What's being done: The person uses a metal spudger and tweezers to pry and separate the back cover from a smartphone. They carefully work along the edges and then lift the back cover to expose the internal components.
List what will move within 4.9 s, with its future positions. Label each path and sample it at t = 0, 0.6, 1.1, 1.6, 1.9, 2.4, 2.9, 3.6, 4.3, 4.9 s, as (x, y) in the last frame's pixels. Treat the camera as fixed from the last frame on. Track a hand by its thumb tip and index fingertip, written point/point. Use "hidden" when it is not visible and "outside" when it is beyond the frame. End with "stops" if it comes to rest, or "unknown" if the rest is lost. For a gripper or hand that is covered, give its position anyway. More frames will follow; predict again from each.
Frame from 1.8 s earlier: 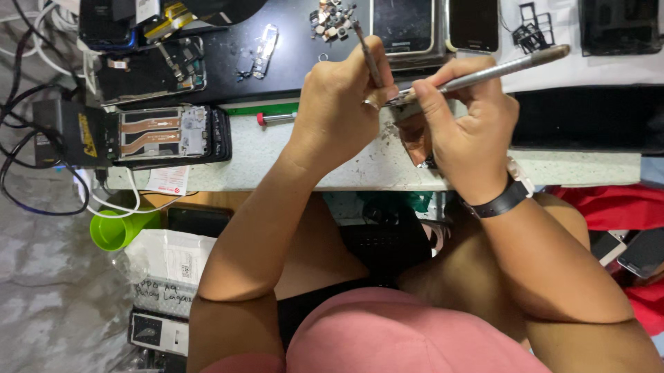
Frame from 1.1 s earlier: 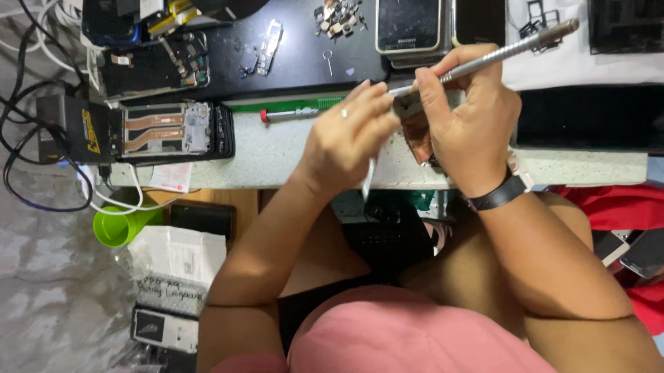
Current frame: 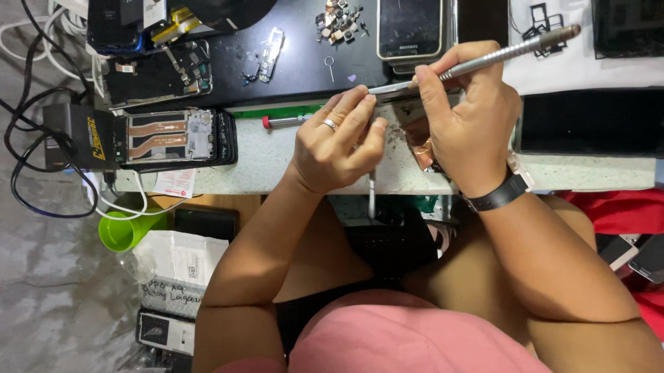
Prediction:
thin metal spudger: (372, 176) (338, 179) (362, 176) (353, 171) (344, 163) (354, 162) (358, 161) (365, 138) (370, 44) (361, 62)
left hand: (380, 123)/(376, 122) (362, 114)/(367, 119) (374, 119)/(373, 122) (377, 133)/(360, 142) (371, 141)/(354, 153) (368, 138)/(367, 143) (373, 137)/(368, 141) (381, 110)/(375, 108) (387, 72)/(379, 63) (380, 79)/(376, 72)
right hand: (424, 70)/(447, 67) (421, 72)/(444, 68) (421, 69)/(444, 67) (423, 74)/(446, 72) (423, 74)/(446, 70) (416, 74)/(442, 73) (416, 74)/(443, 72) (415, 72)/(442, 71) (409, 50)/(440, 47) (411, 46)/(439, 48)

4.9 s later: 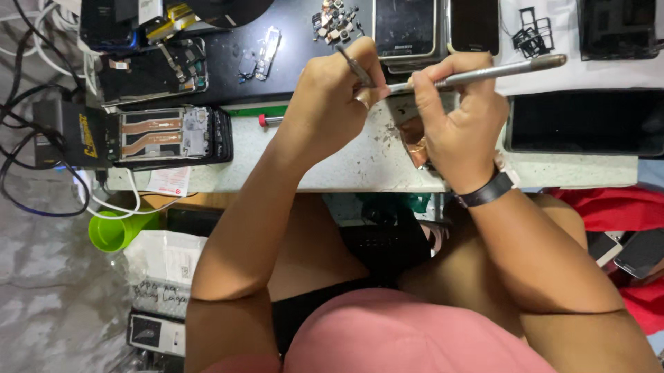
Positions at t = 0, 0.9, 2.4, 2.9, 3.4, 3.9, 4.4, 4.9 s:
silver smartphone frame: (403, 102) (396, 88) (399, 91) (399, 104) (397, 92) (393, 91) (395, 90) (401, 90)
thin metal spudger: (358, 70) (331, 102) (344, 63) (354, 48) (329, 114) (368, 164) (378, 162) (381, 162)
left hand: (377, 87)/(372, 80) (369, 90)/(362, 93) (375, 73)/(362, 71) (386, 82)/(371, 72) (357, 99)/(360, 101) (379, 119)/(366, 130) (384, 113)/(374, 128) (385, 114)/(375, 125)
right hand: (405, 56)/(432, 58) (418, 66)/(441, 69) (417, 74)/(439, 77) (415, 79)/(435, 79) (417, 74)/(439, 78) (417, 74)/(438, 78) (421, 75)/(443, 79) (428, 77)/(446, 80)

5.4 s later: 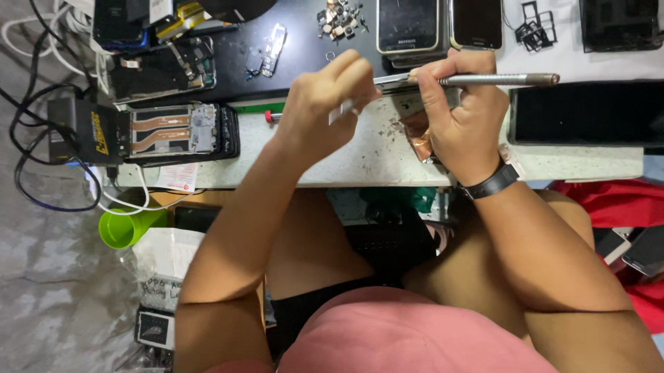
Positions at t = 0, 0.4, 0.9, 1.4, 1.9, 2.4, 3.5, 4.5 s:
silver smartphone frame: (398, 84) (416, 86) (414, 84) (418, 86) (414, 91) (409, 84) (419, 78) (423, 77)
long ribbed metal blade tool: (475, 79) (571, 48) (552, 89) (511, 59) (515, 33) (507, 26) (508, 29) (523, 36)
thin metal spudger: (344, 107) (335, 150) (334, 146) (334, 142) (327, 134) (360, 135) (365, 154) (392, 166)
left hand: (371, 95)/(362, 87) (353, 113)/(358, 111) (358, 107)/(357, 109) (368, 101)/(359, 107) (358, 94)/(354, 99) (395, 95)/(401, 91) (399, 96)/(406, 94) (427, 101)/(414, 105)
right hand: (423, 70)/(443, 71) (515, 36)/(542, 38) (489, 79)/(514, 76) (479, 74)/(482, 62) (472, 61)/(471, 69) (474, 49)/(469, 60) (469, 53)/(471, 60) (471, 52)/(473, 65)

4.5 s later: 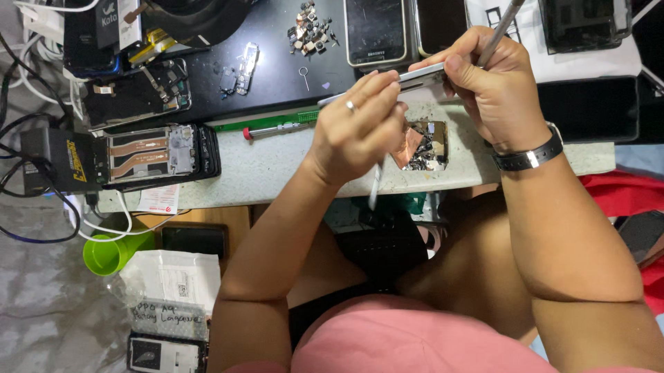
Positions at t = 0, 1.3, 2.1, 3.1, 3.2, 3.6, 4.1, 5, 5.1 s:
silver smartphone frame: (403, 81) (407, 113) (406, 104) (393, 107) (393, 107) (392, 109) (396, 115) (372, 124) (371, 122)
long ribbed metal blade tool: (496, 36) (489, 40) (475, 34) (473, 11) (473, 5) (459, 20) (470, 38) (556, 65) (583, 58)
thin metal spudger: (379, 171) (341, 116) (332, 62) (320, 94) (317, 96) (319, 116) (311, 114) (296, 177) (298, 190)
left hand: (408, 105)/(396, 110) (398, 89)/(394, 90) (402, 72)/(384, 66) (383, 93)/(366, 88) (385, 93)/(365, 89) (387, 104)/(365, 105) (373, 119)/(363, 110) (346, 147)/(334, 147) (348, 155)/(336, 159)
right hand: (447, 54)/(450, 67) (444, 57)/(450, 72) (440, 55)/(426, 67) (439, 22)/(429, 53) (431, 23)/(427, 56) (424, 27)/(422, 67) (438, 33)/(428, 74) (540, 59)/(477, 76) (569, 54)/(500, 73)

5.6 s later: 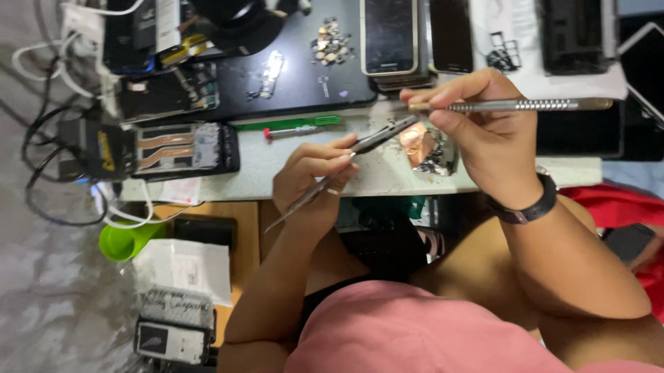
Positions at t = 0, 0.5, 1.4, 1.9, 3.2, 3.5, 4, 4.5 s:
silver smartphone frame: (380, 137) (372, 137) (386, 128) (392, 125) (386, 118) (365, 121) (352, 119) (361, 117)
long ribbed metal blade tool: (498, 105) (494, 103) (509, 107) (536, 108) (522, 110) (491, 122) (473, 132) (463, 140)
thin metal spudger: (311, 193) (315, 193) (310, 163) (323, 160) (319, 163) (299, 169) (284, 202) (312, 198)
small red-capped screwdriver: (294, 131) (294, 131) (294, 131) (294, 131) (294, 131) (294, 131) (294, 131) (277, 134)
left hand: (356, 166)/(347, 162) (355, 171)/(343, 164) (357, 141)/(353, 134) (374, 135)/(365, 130) (370, 137)/(360, 128) (333, 150)/(335, 134) (334, 176)/(331, 151) (364, 146)/(353, 135)
right hand: (432, 112)/(443, 103) (431, 111)/(442, 107) (439, 115)/(451, 110) (454, 117)/(469, 116) (431, 105)/(450, 100) (410, 117)/(426, 104) (388, 117)/(408, 106) (385, 126)/(402, 111)

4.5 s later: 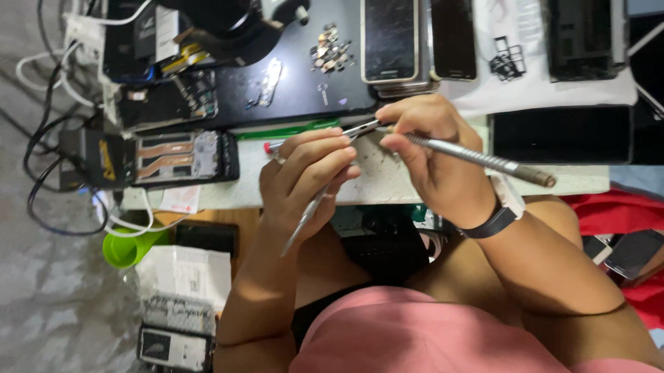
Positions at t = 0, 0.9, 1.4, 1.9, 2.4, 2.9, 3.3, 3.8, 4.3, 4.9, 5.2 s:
silver smartphone frame: (360, 130) (363, 128) (360, 110) (369, 116) (371, 113) (375, 112) (367, 135) (359, 124) (355, 119) (353, 126) (342, 122)
long ribbed metal blade tool: (464, 154) (483, 151) (519, 106) (390, 153) (373, 156) (386, 165) (384, 192) (358, 234) (343, 228) (339, 223) (378, 215)
thin metal spudger: (309, 212) (315, 175) (297, 141) (325, 164) (310, 142) (323, 152) (310, 212) (258, 204) (298, 176) (299, 135) (275, 157)
left hand: (363, 159)/(352, 149) (361, 153)/(353, 142) (346, 126)/(339, 117) (365, 141)/(356, 128) (357, 130)/(357, 121) (366, 134)/(356, 125) (355, 178)/(350, 156) (301, 187)/(292, 171) (337, 155)/(327, 146) (331, 134)/(328, 131) (310, 132)/(305, 125)
right hand: (384, 138)/(401, 124) (399, 139)/(413, 123) (453, 80)/(448, 85) (352, 143)/(390, 95) (342, 152)/(392, 109) (347, 141)/(398, 108) (347, 170)/(393, 123) (349, 187)/(332, 195) (343, 190)/(326, 194) (341, 195)/(321, 196) (350, 179)/(365, 129)

